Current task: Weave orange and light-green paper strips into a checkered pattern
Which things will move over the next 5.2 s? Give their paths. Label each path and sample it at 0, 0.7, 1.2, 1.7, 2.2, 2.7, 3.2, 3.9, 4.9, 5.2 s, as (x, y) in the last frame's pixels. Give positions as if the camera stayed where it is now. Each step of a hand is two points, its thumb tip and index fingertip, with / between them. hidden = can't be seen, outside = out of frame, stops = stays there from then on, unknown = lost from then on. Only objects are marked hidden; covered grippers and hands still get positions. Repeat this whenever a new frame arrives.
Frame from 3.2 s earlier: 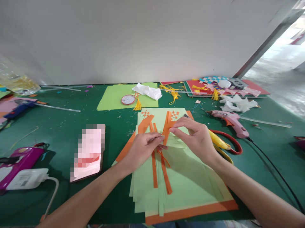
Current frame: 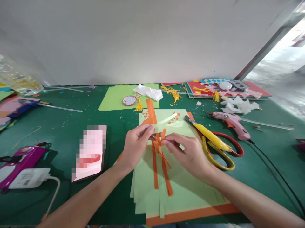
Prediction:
woven bunch of orange and light-green paper strips: (157, 127) (161, 131) (161, 131) (157, 127) (159, 128) (162, 132) (162, 132) (163, 132) (158, 127) (158, 127)
left hand: (156, 127)/(157, 131) (160, 131)/(161, 138) (160, 130)/(164, 135) (155, 127)/(156, 132) (158, 128)/(157, 135) (161, 132)/(164, 139) (162, 132)/(164, 138) (162, 132)/(166, 139) (157, 126)/(158, 132) (157, 126)/(158, 133)
right hand: (164, 141)/(163, 146) (168, 132)/(169, 138) (173, 131)/(170, 132) (169, 130)/(175, 143) (170, 128)/(178, 141) (172, 133)/(176, 140) (173, 133)/(172, 133) (171, 132)/(170, 135) (163, 137)/(171, 148) (163, 138)/(173, 149)

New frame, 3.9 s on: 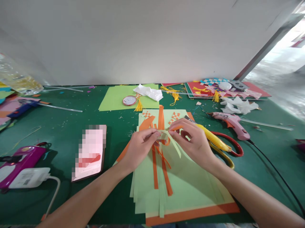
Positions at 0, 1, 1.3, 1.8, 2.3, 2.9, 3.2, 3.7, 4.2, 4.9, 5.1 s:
woven bunch of orange and light-green paper strips: (163, 132) (157, 127) (158, 127) (158, 128) (160, 130) (159, 130) (159, 131) (160, 132) (162, 133) (167, 137) (168, 137)
left hand: (162, 132)/(166, 139) (156, 126)/(158, 132) (157, 126)/(158, 132) (157, 127)/(159, 133) (158, 130)/(156, 139) (157, 130)/(158, 137) (158, 131)/(157, 140) (158, 133)/(158, 141) (160, 134)/(160, 141) (164, 141)/(165, 148) (164, 140)/(166, 147)
right hand: (170, 132)/(170, 135) (163, 137)/(171, 148) (162, 138)/(173, 149) (162, 139)/(173, 150) (164, 136)/(174, 147) (166, 138)/(171, 145) (166, 138)/(171, 147) (168, 132)/(174, 144) (167, 136)/(168, 140) (174, 127)/(175, 126) (176, 124)/(177, 124)

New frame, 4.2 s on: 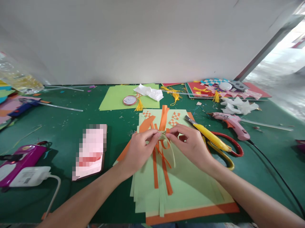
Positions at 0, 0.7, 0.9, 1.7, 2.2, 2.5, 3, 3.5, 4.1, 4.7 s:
woven bunch of orange and light-green paper strips: (163, 133) (168, 136) (169, 136) (164, 134) (164, 134) (165, 135) (166, 137) (169, 139) (168, 138) (167, 133)
left hand: (161, 134)/(161, 140) (164, 141)/(165, 147) (164, 140)/(166, 147) (163, 133)/(164, 141) (164, 137)/(165, 144) (165, 138)/(164, 146) (169, 141)/(169, 146) (171, 146)/(173, 146) (173, 145)/(169, 147) (168, 138)/(165, 146)
right hand: (168, 135)/(169, 139) (175, 126)/(176, 126) (177, 124)/(177, 123) (168, 134)/(170, 138) (165, 143)/(166, 143) (168, 139)/(171, 142) (169, 138)/(169, 138) (169, 134)/(168, 120) (172, 130)/(177, 113) (170, 131)/(173, 136)

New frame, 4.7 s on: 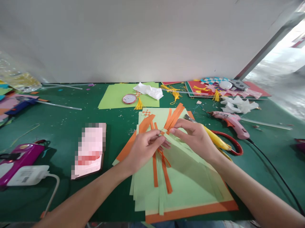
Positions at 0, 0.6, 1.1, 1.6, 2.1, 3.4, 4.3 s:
left hand: (168, 137)/(165, 144) (165, 141)/(164, 128) (162, 140)/(167, 132) (163, 141)/(168, 132) (162, 140)/(169, 130) (160, 138)/(168, 130) (167, 143)/(168, 129)
right hand: (170, 130)/(172, 135) (170, 127)/(176, 136) (170, 127)/(174, 134) (169, 126)/(175, 135) (170, 127)/(180, 136) (170, 129)/(172, 134) (170, 132)/(172, 136)

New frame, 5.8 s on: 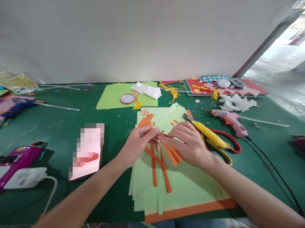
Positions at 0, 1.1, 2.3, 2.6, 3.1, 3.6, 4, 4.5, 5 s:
woven bunch of orange and light-green paper strips: (161, 133) (160, 131) (161, 133) (162, 134) (162, 133) (149, 121) stops
folded orange paper strip: (156, 158) (156, 158) (156, 158) (156, 158) (156, 158) (156, 158) (153, 156) (150, 162) (150, 160)
left hand: (160, 129)/(161, 138) (159, 131)/(159, 140) (161, 132)/(162, 142) (159, 132)/(156, 145) (160, 131)/(155, 146) (148, 120)/(149, 124) (144, 118)/(146, 121) stops
right hand: (168, 139)/(159, 141) (163, 135)/(165, 135) (161, 140)/(163, 147) (161, 139)/(170, 149) (159, 142)/(168, 151) (157, 150)/(165, 152) (162, 169)/(166, 164) (166, 159)/(164, 162) (163, 157)/(162, 160)

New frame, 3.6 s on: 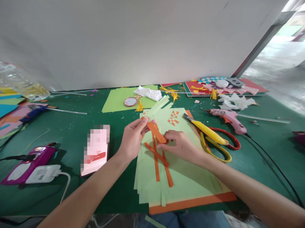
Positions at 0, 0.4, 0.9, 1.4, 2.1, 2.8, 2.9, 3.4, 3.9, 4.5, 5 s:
woven bunch of orange and light-green paper strips: (150, 120) (149, 118) (149, 118) (150, 119) (150, 119) (155, 128) (157, 131) (160, 135) stops
folded orange paper strip: (157, 155) (155, 152) (152, 157) (153, 156) (154, 155) (188, 104) (192, 106) (182, 119) (178, 120) (179, 120) (178, 124)
left hand: (149, 119)/(151, 123) (146, 117)/(147, 120) (147, 117)/(148, 121) (148, 117)/(149, 121) (148, 118)/(150, 121) (155, 124)/(154, 131) (159, 129)/(156, 138) (165, 134)/(158, 144) (165, 134)/(161, 143) (165, 135)/(161, 143) (167, 138)/(163, 143)
right hand: (158, 146)/(166, 149) (163, 164)/(168, 159) (167, 155)/(165, 157) (165, 153)/(164, 156) (166, 149)/(163, 154) (189, 110)/(189, 111) (193, 105)/(190, 108) (181, 117)/(181, 111) (177, 123)/(180, 113) (178, 121)/(179, 111) (176, 122)/(178, 115)

